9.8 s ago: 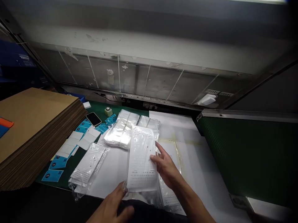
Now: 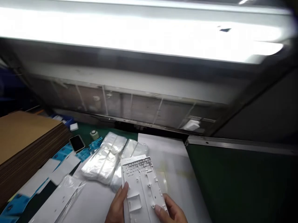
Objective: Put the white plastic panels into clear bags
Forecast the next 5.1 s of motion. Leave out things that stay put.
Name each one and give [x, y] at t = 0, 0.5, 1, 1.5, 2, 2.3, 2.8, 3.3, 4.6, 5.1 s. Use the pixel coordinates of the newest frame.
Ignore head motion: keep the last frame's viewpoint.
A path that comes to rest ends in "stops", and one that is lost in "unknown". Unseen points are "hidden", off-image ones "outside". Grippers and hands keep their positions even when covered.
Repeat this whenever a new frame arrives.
white plastic panel: [142, 192] [149, 204] [156, 214] outside [162, 221] [146, 196] [134, 197] [144, 197] outside [128, 222]
clear plastic bag: hidden hidden hidden [129, 167] [130, 173] [130, 179] [129, 202] [133, 214] [131, 208] [130, 213]

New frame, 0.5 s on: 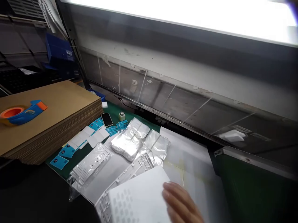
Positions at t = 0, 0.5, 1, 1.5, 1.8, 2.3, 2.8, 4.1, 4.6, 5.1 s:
white plastic panel: [183, 195] [184, 205] [184, 213] [186, 212] [175, 186] [168, 184] [179, 187] [162, 218] [165, 202] [168, 187]
clear plastic bag: hidden hidden [156, 156] [156, 161] [160, 167] [164, 186] [169, 198] [165, 191] [166, 195] [168, 200]

